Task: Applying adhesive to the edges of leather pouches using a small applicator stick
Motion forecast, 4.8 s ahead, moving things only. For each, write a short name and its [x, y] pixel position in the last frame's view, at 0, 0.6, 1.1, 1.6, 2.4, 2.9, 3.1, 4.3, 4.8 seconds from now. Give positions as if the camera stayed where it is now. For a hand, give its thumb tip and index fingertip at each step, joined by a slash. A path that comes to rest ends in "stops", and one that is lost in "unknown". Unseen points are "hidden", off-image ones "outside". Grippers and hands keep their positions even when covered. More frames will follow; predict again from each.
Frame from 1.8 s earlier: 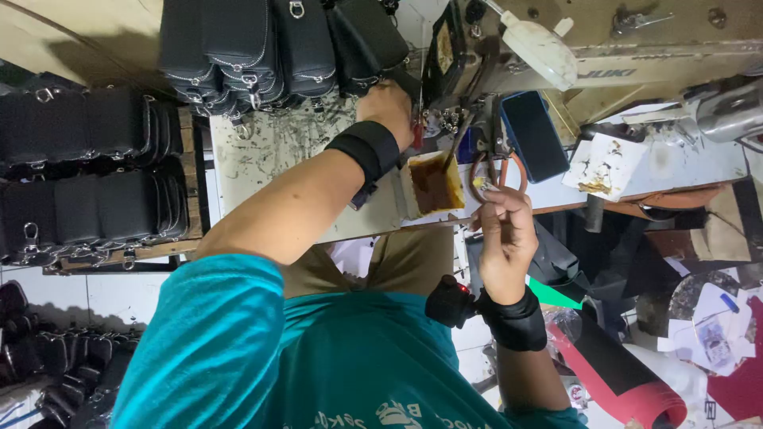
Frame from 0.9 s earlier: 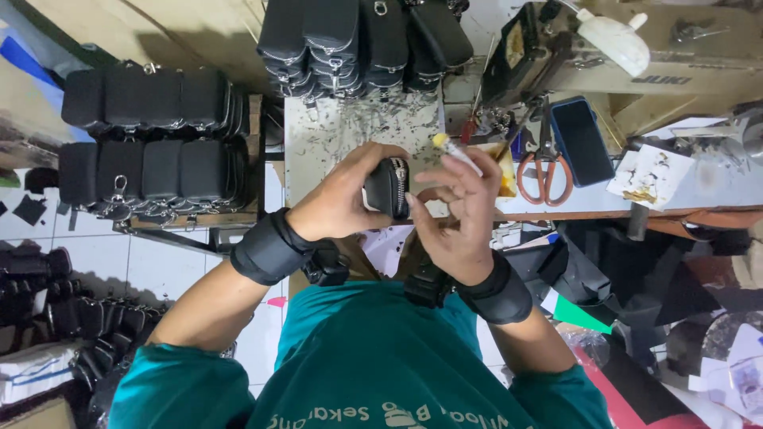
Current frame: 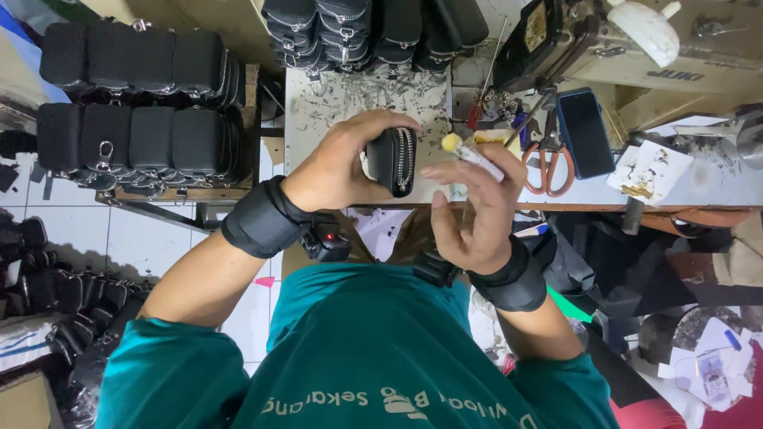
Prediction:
black zippered leather pouch: [392, 161] [401, 182] [413, 183] [414, 122] [429, 134] [429, 119] [434, 119] [447, 121] [442, 144]
small white glue applicator stick: [473, 157] [467, 168] [473, 104] [472, 128] [522, 95] [521, 102] [517, 99] [552, 103] [554, 103]
left hand: [402, 192]/[417, 124] [396, 203]/[431, 145] [405, 173]/[439, 136] [443, 172]/[398, 69] [400, 151]/[405, 104] [419, 178]/[424, 163] [419, 184]/[423, 167] [359, 129]/[365, 98] [364, 130]/[367, 145]
right hand: [446, 192]/[458, 165] [430, 198]/[438, 177] [430, 192]/[467, 106] [434, 162]/[467, 124] [489, 131]/[539, 89] [477, 136]/[538, 100] [484, 134]/[535, 100] [513, 130]/[567, 104] [516, 132]/[570, 105]

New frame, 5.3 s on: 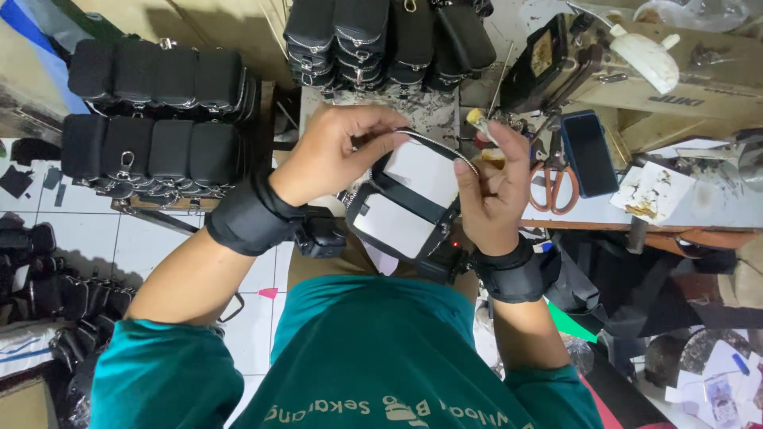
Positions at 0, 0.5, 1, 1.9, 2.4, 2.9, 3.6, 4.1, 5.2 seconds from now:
black zippered leather pouch: [410, 199] [426, 204] [421, 209] [409, 158] [394, 173] [378, 169] [366, 174] [367, 174] [373, 177]
small white glue applicator stick: [486, 129] [491, 131] [493, 133] [509, 114] [462, 123] [522, 168] [505, 177] [504, 180] [642, 149]
left hand: [404, 138]/[411, 125] [396, 145]/[405, 150] [397, 147]/[399, 150] [375, 183]/[381, 157] [385, 167]/[391, 147] [378, 174]/[373, 162] [362, 184]/[361, 174] [361, 189]/[356, 176] [367, 189]/[368, 171]
right hand: [465, 160]/[500, 123] [482, 151]/[502, 122] [480, 148]/[494, 126] [473, 141]/[522, 112] [426, 171]/[469, 115] [530, 169]/[541, 166] [509, 174]/[503, 167] [508, 175]/[504, 165] [660, 147]/[677, 134]

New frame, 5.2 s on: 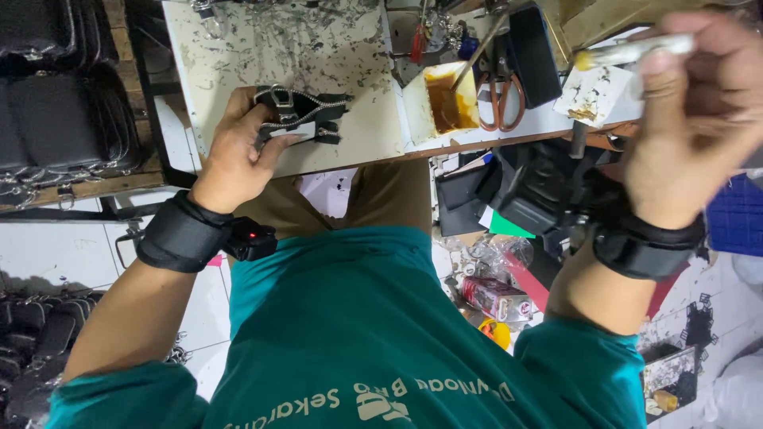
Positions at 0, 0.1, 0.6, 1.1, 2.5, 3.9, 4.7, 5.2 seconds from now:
black zippered leather pouch: [298, 117] [300, 117] [309, 116] [310, 117] [310, 115] [270, 97] [288, 92] [298, 103]
small white glue applicator stick: [632, 51] [549, 72] [355, 122] [347, 134] [346, 135] [470, 95] [481, 94] [349, 148]
left hand: [294, 133]/[290, 110] [296, 135]/[281, 124] [300, 134]/[297, 115] [302, 137]/[295, 114] [301, 137]/[295, 114] [234, 75]/[252, 84] [230, 38]/[277, 66] [248, 44]/[297, 81]
right hand: [656, 47]/[676, 27] [569, 73]/[574, 63] [361, 125]/[361, 111] [352, 133]/[346, 133] [361, 131]/[342, 134] [476, 90]/[470, 89] [479, 102]/[472, 84] [369, 142]/[348, 137]

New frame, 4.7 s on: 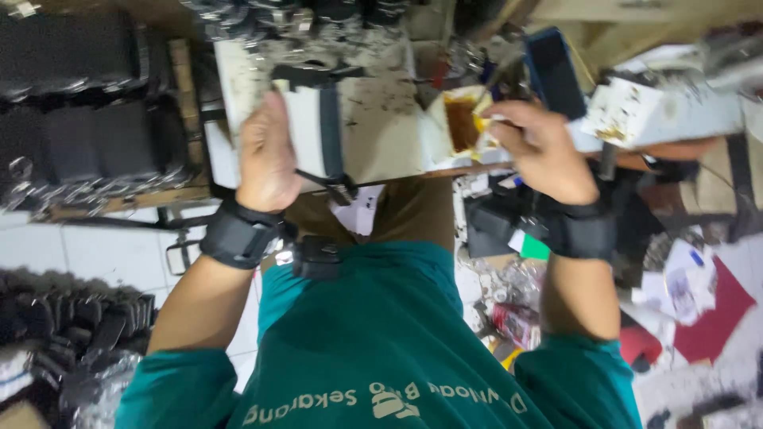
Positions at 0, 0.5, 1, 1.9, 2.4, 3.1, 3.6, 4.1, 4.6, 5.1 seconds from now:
black zippered leather pouch: [312, 125] [320, 134] [320, 129] [343, 140] [334, 145] [347, 158] [346, 164] [350, 150] [309, 131] [321, 136]
small white glue applicator stick: [492, 120] [363, 173] [333, 184] [326, 202] [348, 190] [349, 181] [462, 152] [470, 105] [500, 100] [475, 114]
left hand: [265, 82]/[303, 104] [279, 88]/[319, 116] [283, 87]/[323, 122] [318, 96]/[335, 140] [318, 98]/[339, 142] [337, 117]/[354, 163] [332, 123]/[371, 154] [250, 125]/[351, 119] [329, 160]/[304, 100] [331, 159]/[313, 123]
right hand: [491, 128]/[483, 112] [381, 167]/[361, 164] [361, 183]/[334, 181] [357, 199]/[327, 193] [377, 188]/[351, 191] [372, 178]/[346, 182] [490, 152]/[481, 134] [496, 110]/[477, 91] [518, 100]/[518, 93] [475, 110]/[474, 105]

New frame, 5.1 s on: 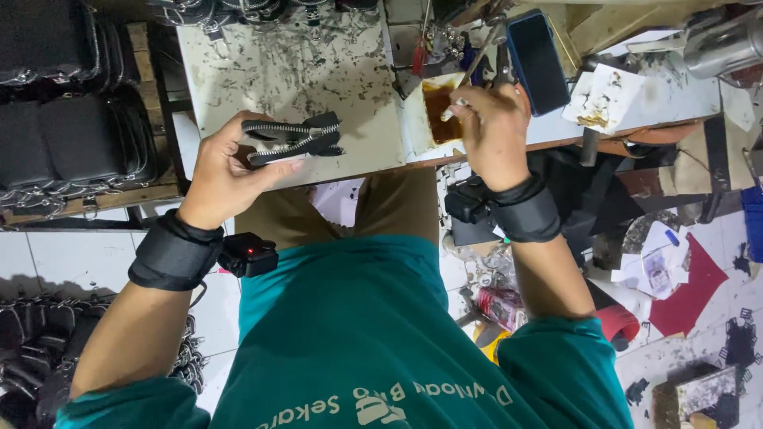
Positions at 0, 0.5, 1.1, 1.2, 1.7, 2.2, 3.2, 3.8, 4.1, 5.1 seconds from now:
black zippered leather pouch: [290, 139] [297, 143] [308, 154] [311, 154] [313, 156] [313, 156] [311, 154] [311, 153] [311, 153] [228, 102]
small white glue applicator stick: [453, 110] [469, 111] [378, 157] [358, 153] hidden hidden hidden hidden hidden [451, 113]
left hand: [302, 163]/[281, 126] [303, 168]/[291, 140] [313, 171]/[293, 142] [315, 174]/[294, 144] [313, 177]/[291, 146] [312, 175]/[296, 149] [312, 171]/[296, 144] [310, 170]/[293, 145] [311, 173]/[296, 149] [194, 107]/[230, 61]
right hand: [453, 105]/[451, 100] [474, 102]/[471, 92] [388, 159]/[379, 153] [365, 151]/[357, 154] [360, 149]/[364, 161] [354, 157]/[349, 161] [342, 157]/[340, 161] [346, 161]/[342, 163] [363, 151]/[354, 162] [459, 105]/[450, 96]

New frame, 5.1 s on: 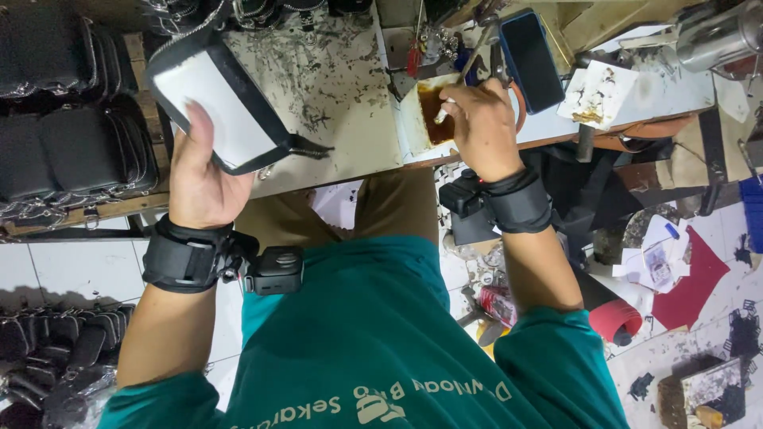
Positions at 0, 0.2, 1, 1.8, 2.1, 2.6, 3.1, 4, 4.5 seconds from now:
black zippered leather pouch: [222, 102] [233, 107] [262, 116] [297, 135] [299, 142] [314, 148] [312, 150] [320, 150] [312, 152]
small white glue applicator stick: [445, 111] [459, 110] [573, 66] [312, 196] [329, 182] [318, 198] [319, 202] [318, 210] [334, 194]
left hand: [188, 107]/[223, 62] [177, 95]/[224, 52] [214, 98]/[237, 71] [252, 103]/[296, 104] [261, 108]/[320, 123] [283, 119]/[330, 142] [283, 113]/[318, 137] [291, 109]/[333, 130] [286, 121]/[332, 150]
right hand: [452, 102]/[443, 94] [469, 103]/[460, 87] [598, 64]/[615, 49] [332, 199]/[317, 192] [358, 179]/[338, 181] [357, 194]/[319, 186] [352, 201]/[322, 196] [342, 216]/[321, 208] [367, 186]/[339, 198]

